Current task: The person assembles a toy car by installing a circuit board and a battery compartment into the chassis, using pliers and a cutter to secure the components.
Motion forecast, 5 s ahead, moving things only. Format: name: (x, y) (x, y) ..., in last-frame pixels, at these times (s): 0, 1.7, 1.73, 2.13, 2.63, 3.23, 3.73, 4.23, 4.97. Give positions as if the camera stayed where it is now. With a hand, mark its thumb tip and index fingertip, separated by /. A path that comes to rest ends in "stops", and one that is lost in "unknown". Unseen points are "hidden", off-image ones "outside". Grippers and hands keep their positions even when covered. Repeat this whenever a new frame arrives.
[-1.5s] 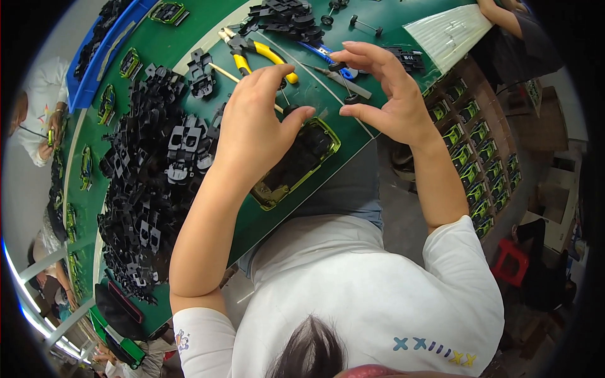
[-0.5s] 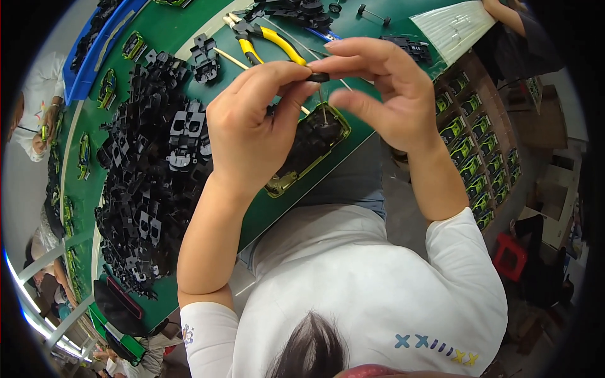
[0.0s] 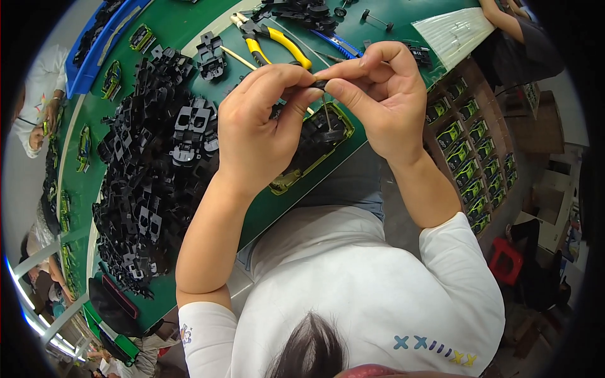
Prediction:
lime green toy car body: (311, 148) (311, 148) (311, 148) (309, 149) (313, 142) (306, 146) (303, 151) (301, 149) (297, 153)
metal axle with two black wheels: (326, 112) (296, 81) stops
black plastic car interior insert: (314, 143) (314, 143) (314, 143) (314, 143) (313, 141) (310, 139) outside outside (288, 2)
left hand: (311, 89)/(306, 80) (298, 189)/(267, 142) (298, 191)/(267, 144) (284, 173)/(273, 157) (287, 171)/(278, 152) (287, 163)/(275, 140) (297, 179)/(268, 145) (288, 173)/(266, 150) (265, 156)/(249, 141)
right hand: (329, 83)/(354, 55) (337, 98)/(329, 76) (330, 114)/(323, 90) (336, 152)/(301, 114) (333, 155)/(296, 112) (334, 154)/(310, 107) (303, 16)/outside (285, 12)/outside (326, 96)/(318, 63)

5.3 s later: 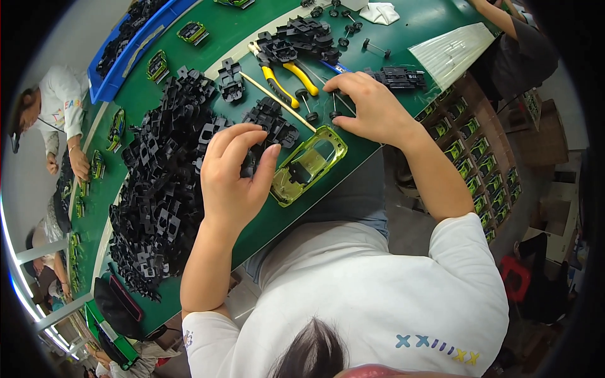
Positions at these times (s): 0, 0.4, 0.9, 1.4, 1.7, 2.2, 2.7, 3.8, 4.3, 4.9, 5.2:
lime green toy car body: (308, 166) (308, 166) (308, 166) (308, 166) (308, 166) (308, 166) (308, 166) (314, 164) (318, 161) stops
black plastic car interior insert: (231, 80) (231, 80) (231, 80) (231, 80) (231, 80) (233, 80) (267, 122) (317, 159) stops
left hand: (272, 148)/(261, 136) (235, 176)/(226, 167) (229, 180)/(222, 174) (255, 192)/(248, 193) (260, 190)/(252, 192) (256, 189)/(249, 193) (255, 185)/(218, 160) (320, 184)/(296, 150) (322, 189)/(303, 149) (320, 193)/(321, 162) (321, 192)/(319, 162)
right hand: (337, 118)/(329, 88) (379, 81)/(375, 60) (378, 79)/(373, 62) (268, 86)/(262, 67) (240, 96)/(211, 63) (242, 89)/(239, 73) (298, 94)/(273, 89) (364, 142)/(360, 127) (348, 154)/(350, 139) (340, 163)/(337, 138) (341, 164)/(336, 141)

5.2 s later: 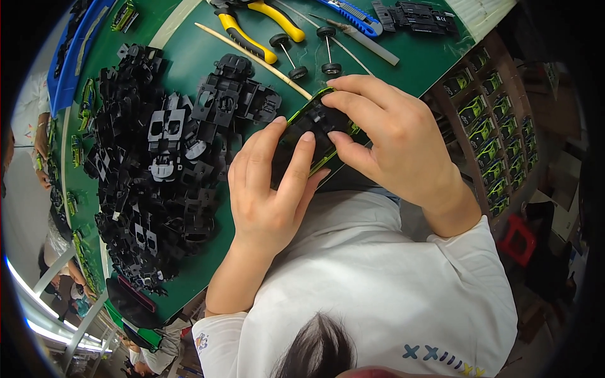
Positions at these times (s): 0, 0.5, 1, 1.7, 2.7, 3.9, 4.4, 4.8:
lime green toy car body: (314, 134) (315, 133) (315, 132) (298, 153) (298, 153) (298, 153) (298, 153) (302, 140)
black plastic car interior insert: (313, 130) (316, 128) (316, 125) (303, 147) (303, 147) (303, 147) (303, 147) (306, 135)
small black twin-seat piece: hidden hidden hidden hidden (117, 273) (87, 264) (285, 235) (348, 148)
left hand: (316, 169)/(311, 134) (317, 169)/(309, 133) (316, 170)/(309, 133) (300, 193)/(234, 150) (106, 284)/(106, 283) (89, 269)/(84, 272) (298, 266)/(297, 269) (297, 181)/(258, 147)
right hand: (342, 133)/(333, 102) (343, 127)/(335, 98) (358, 136)/(338, 120) (372, 122)/(359, 97) (374, 26)/(360, 14) (376, 109)/(363, 95) (293, 243)/(272, 223) (360, 144)/(343, 109)

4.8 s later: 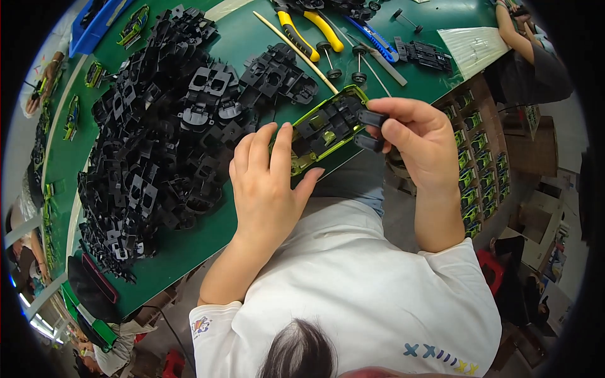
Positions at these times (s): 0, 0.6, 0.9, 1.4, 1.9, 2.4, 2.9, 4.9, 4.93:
lime green toy car body: (323, 129) (332, 130) (339, 130) (347, 139) (349, 135) (347, 141) hidden (351, 142) (352, 142)
black plastic car interior insert: (328, 125) (333, 121) (339, 121) (340, 136) (342, 138) (339, 145) hidden (344, 145) (344, 145)
small black twin-seat piece: (371, 130) (379, 120) (369, 178) (389, 186) (404, 131) (353, 130) (351, 133) hidden hidden
left hand: (306, 170)/(285, 126) (329, 181)/(316, 150) (329, 190)/(337, 176) (365, 204)/(377, 189) (322, 171)/(312, 119) (322, 170)/(313, 122) unknown
right hand: (381, 128)/(371, 102) (389, 121)/(385, 102) (377, 172)/(375, 156) (408, 181)/(400, 168) (417, 128)/(413, 116) (356, 125)/(352, 115) (354, 129)/(359, 120) (359, 140)/(366, 94) (357, 142)/(366, 96)

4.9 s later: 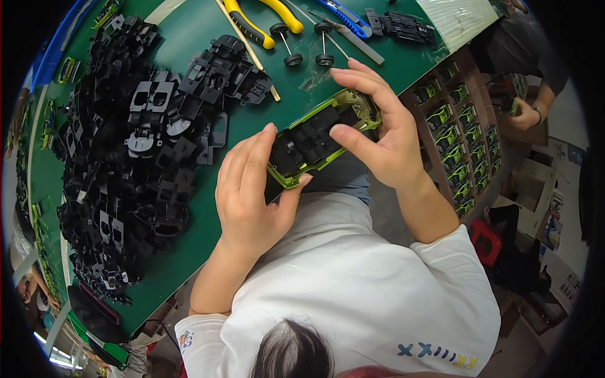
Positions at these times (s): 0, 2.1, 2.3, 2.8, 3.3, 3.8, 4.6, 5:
metal axle with two black wheels: (323, 44) (323, 44) (323, 44) (323, 44) (324, 46) (356, 114) stops
left hand: (297, 173)/(272, 123) (289, 173)/(261, 121) (291, 170)/(262, 120) (288, 170)/(259, 125) (293, 170)/(266, 127) stops
right hand: (331, 136)/(336, 81) (418, 48)/(418, 22) (413, 50)/(411, 25) (412, 5)/outside (334, 60)/(328, 44) (369, 136)/(368, 120) (346, 109)/(341, 91) (348, 104)/(349, 91)

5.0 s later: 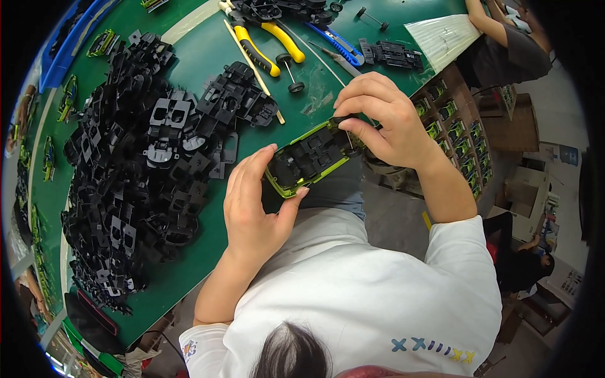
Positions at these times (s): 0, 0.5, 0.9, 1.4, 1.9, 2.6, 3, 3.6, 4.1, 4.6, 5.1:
metal axle with two black wheels: (290, 74) (290, 74) (304, 117) (292, 168) (292, 169) (291, 170) (292, 171) (286, 172) (289, 167) (287, 169) (295, 167)
black flat car chassis plate: (391, 54) (391, 54) (391, 54) (391, 54) (391, 54) (391, 54) (391, 54) (391, 54) (425, 44) (415, 65) (382, 107)
left hand: (294, 187)/(273, 148) (292, 186)/(270, 148) (297, 187)/(257, 139) (295, 188)/(252, 134) (291, 185)/(252, 134) (288, 185)/(251, 133) (286, 185)/(248, 133) (284, 187)/(246, 137) (289, 186)/(248, 133) (284, 187)/(245, 137) (293, 186)/(250, 132)
right hand: (343, 126)/(343, 115) (318, 100)/(310, 79) (320, 155)/(312, 134) (310, 198)/(293, 159) (308, 183)/(278, 145) (309, 184)/(275, 151) (309, 187)/(274, 153) (399, 61)/(396, 28) (409, 44)/(420, 27) (434, 56)/(413, 35) (395, 132)/(393, 92)

